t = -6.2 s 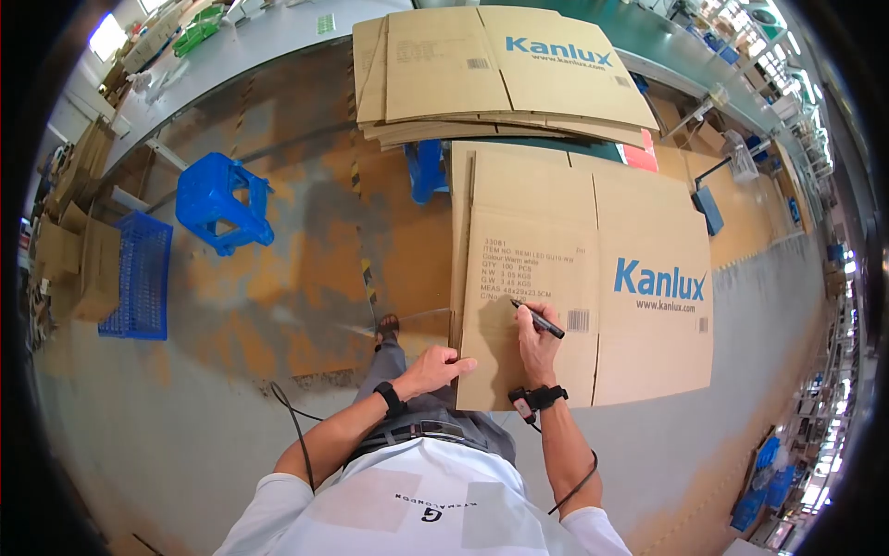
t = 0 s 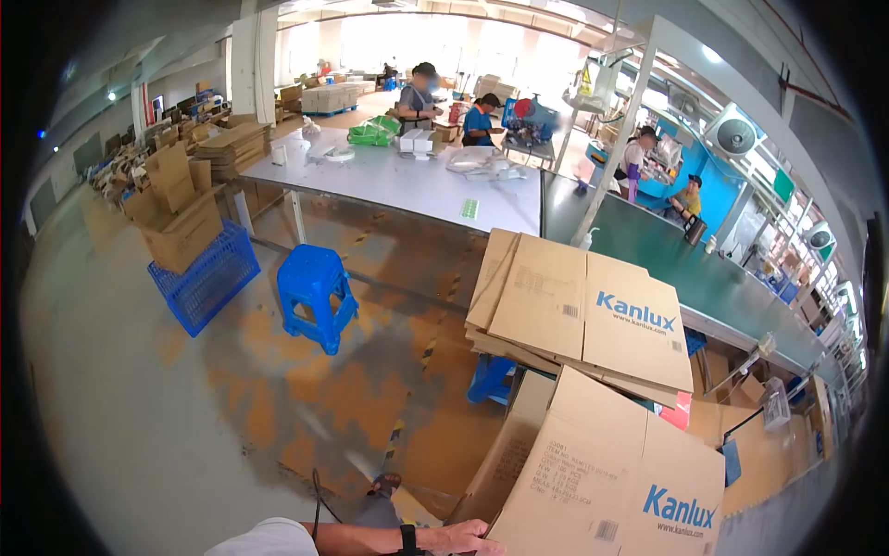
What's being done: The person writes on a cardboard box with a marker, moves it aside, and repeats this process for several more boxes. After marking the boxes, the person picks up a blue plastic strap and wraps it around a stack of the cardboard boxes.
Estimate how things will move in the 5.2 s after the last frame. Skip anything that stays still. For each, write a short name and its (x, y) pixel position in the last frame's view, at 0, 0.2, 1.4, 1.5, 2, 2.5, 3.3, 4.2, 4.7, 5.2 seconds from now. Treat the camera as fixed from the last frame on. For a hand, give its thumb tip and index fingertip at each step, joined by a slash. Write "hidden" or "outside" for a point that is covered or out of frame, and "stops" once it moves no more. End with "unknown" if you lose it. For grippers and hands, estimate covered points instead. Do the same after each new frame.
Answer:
black marker pen: hidden hidden (577, 401) (555, 437) (558, 527) (551, 541) (537, 553) (536, 554) outside outside
flattened Kanlux cardboard box: hidden (626, 483) (590, 295) (577, 293) stops
flattened Kanlux cardboard box: (511, 445) (511, 445) (511, 445) (511, 445) (591, 476) (592, 483) (591, 486) stops

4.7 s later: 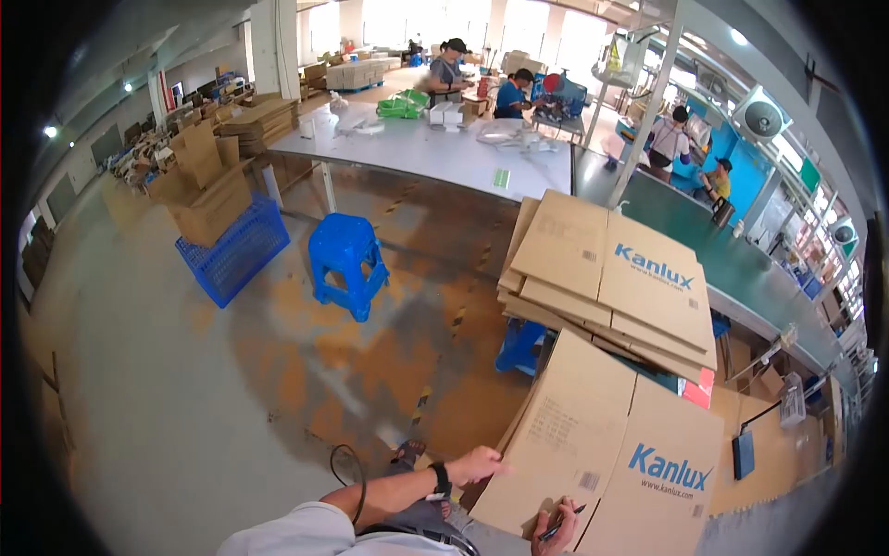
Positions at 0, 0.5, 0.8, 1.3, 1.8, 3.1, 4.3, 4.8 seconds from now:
black marker pen: (560, 524) (566, 527) (575, 518) (594, 534) (581, 544) (583, 530) (548, 511) (562, 484)
left hand: (510, 467)/(495, 474) (495, 501)/(479, 508) (501, 490)/(485, 499) (511, 472)/(509, 483) (504, 472)/(506, 485) (493, 482)/(480, 495) stops
right hand: (547, 512)/(560, 507) (550, 522)/(559, 517) (545, 521)/(559, 513) (556, 549)/(574, 535) (577, 542)/(577, 535) (560, 547)/(561, 535) (545, 500)/(541, 493) (555, 473)/(553, 474)

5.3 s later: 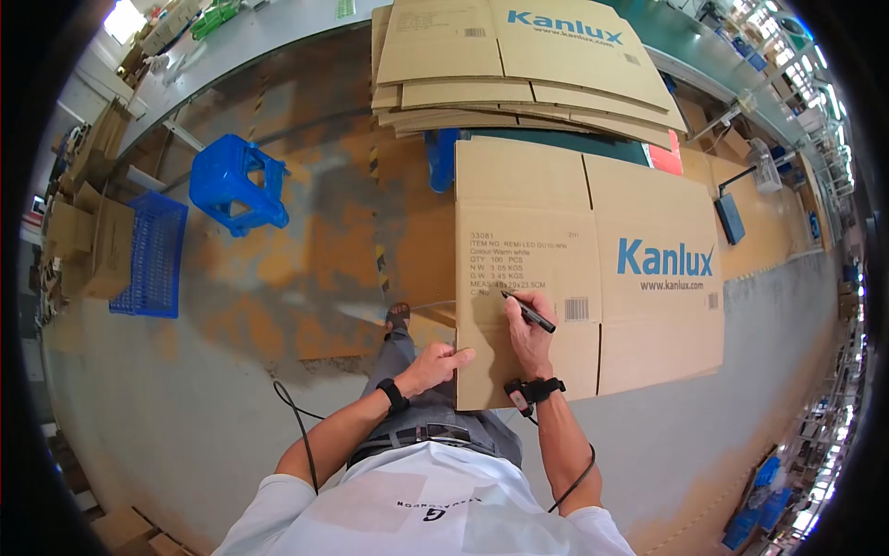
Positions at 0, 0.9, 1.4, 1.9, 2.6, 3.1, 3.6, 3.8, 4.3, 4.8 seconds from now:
black marker pen: (529, 313) (528, 314) (531, 314) (540, 314) (529, 311) (531, 310) (615, 401) (660, 397) (795, 452) (717, 411)
flattened Kanlux cardboard box: (594, 267) (603, 266) (603, 268) (599, 269) (596, 266) (597, 265) (608, 260) (623, 258) (823, 182) (708, 253)
left hand: (470, 353)/(459, 372) (470, 356)/(461, 373) (469, 353)/(457, 372) (470, 355)/(461, 372) (473, 352)/(457, 371) (473, 352)/(458, 371) (474, 338)/(483, 355) (480, 343)/(496, 364) (502, 320)/(516, 336) (510, 355)/(513, 351)
right hand: (512, 301)/(515, 300) (510, 307)/(510, 305) (513, 306)/(513, 297) (523, 302)/(521, 306) (512, 300)/(514, 302) (516, 297)/(519, 302) (589, 394)/(604, 369) (642, 393)/(653, 376) (810, 409)/(814, 403) (695, 430)/(726, 415)

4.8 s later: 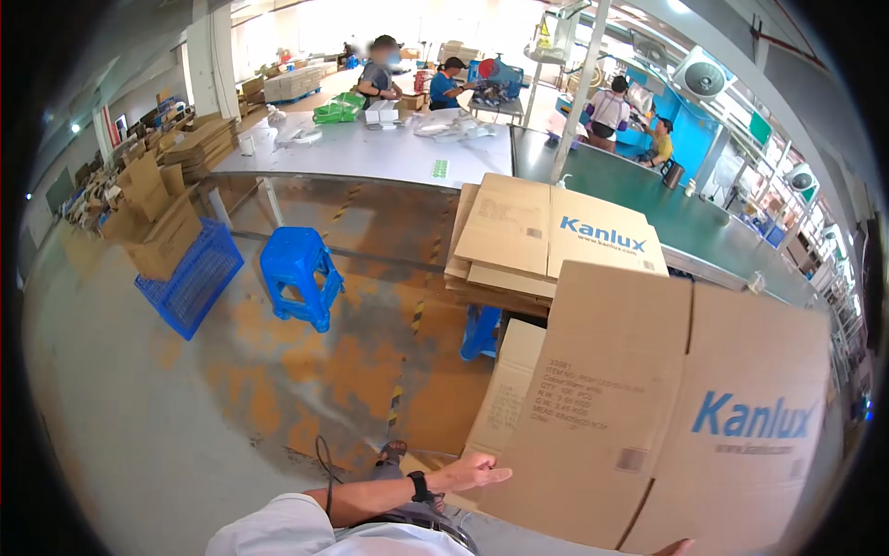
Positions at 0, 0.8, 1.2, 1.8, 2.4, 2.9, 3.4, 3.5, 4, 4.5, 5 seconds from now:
black marker pen: (668, 516) (555, 472) (545, 457) (544, 457) (581, 480) (568, 554) (542, 528) (536, 521) (556, 497) (528, 490) (556, 477)
flattened Kanlux cardboard box: (670, 410) (598, 444) (597, 440) (597, 439) (602, 439) (638, 396) (595, 240) (581, 229) (561, 241) stops
flattened Kanlux cardboard box: (507, 389) (507, 389) (507, 389) (507, 389) (507, 389) (507, 389) (507, 389) (507, 389) (507, 389) (594, 411) (600, 423)
left hand: (504, 472)/(504, 474) (482, 478)/(469, 485) (484, 477)/(471, 484) (484, 477)/(471, 484) (490, 478)/(483, 486) (550, 443)/(562, 437) (522, 266)/(530, 263) (516, 245)/(521, 251) (478, 357)/(475, 359) (478, 447)/(474, 446) (496, 485)/(504, 479)
right hand: (656, 555)/(687, 540) (547, 464)/(550, 460) (536, 445)/(537, 447) (536, 445)/(536, 448) (577, 468)/(578, 464) outside (544, 521)/(533, 516) (539, 511)/(529, 507) (553, 485)/(552, 483) (515, 485)/(527, 475) (557, 467)/(553, 460)

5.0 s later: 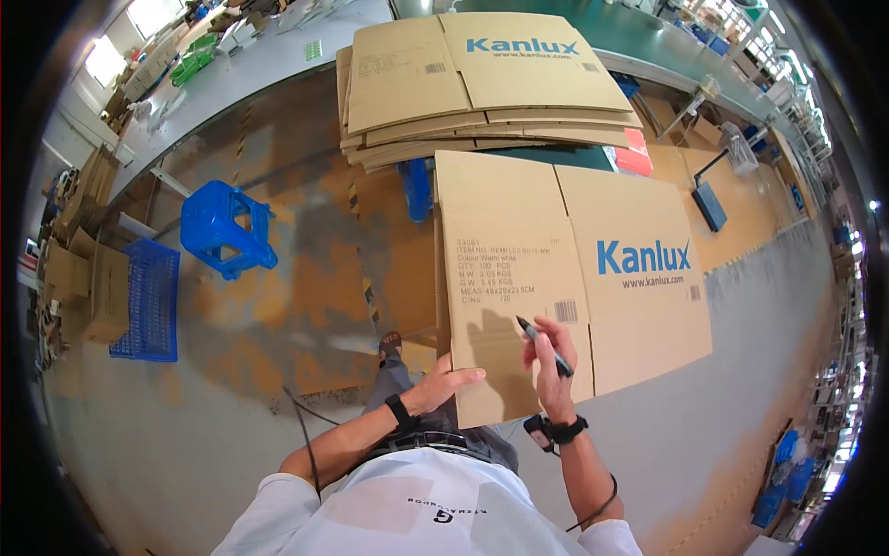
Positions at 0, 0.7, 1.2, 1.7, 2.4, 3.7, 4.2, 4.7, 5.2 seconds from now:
black marker pen: (545, 347) (519, 328) (520, 326) (523, 325) (686, 379) (625, 367) (545, 335) stops
flattened Kanlux cardboard box: (576, 274) (562, 293) (560, 293) (562, 290) (824, 336) (592, 320) (582, 318) stops
left hand: (480, 373)/(488, 359) (470, 393)/(479, 377) (470, 392)/(478, 374) (471, 390)/(477, 375) (348, 261)/(400, 240) (473, 375)/(485, 361) (478, 381)/(487, 367) stops
right hand: (541, 335)/(534, 326) (499, 319)/(502, 318) (501, 315)/(503, 317) (504, 316)/(505, 318) (668, 374)/(682, 358) (629, 351)/(613, 344) (521, 323)/(522, 323) stops

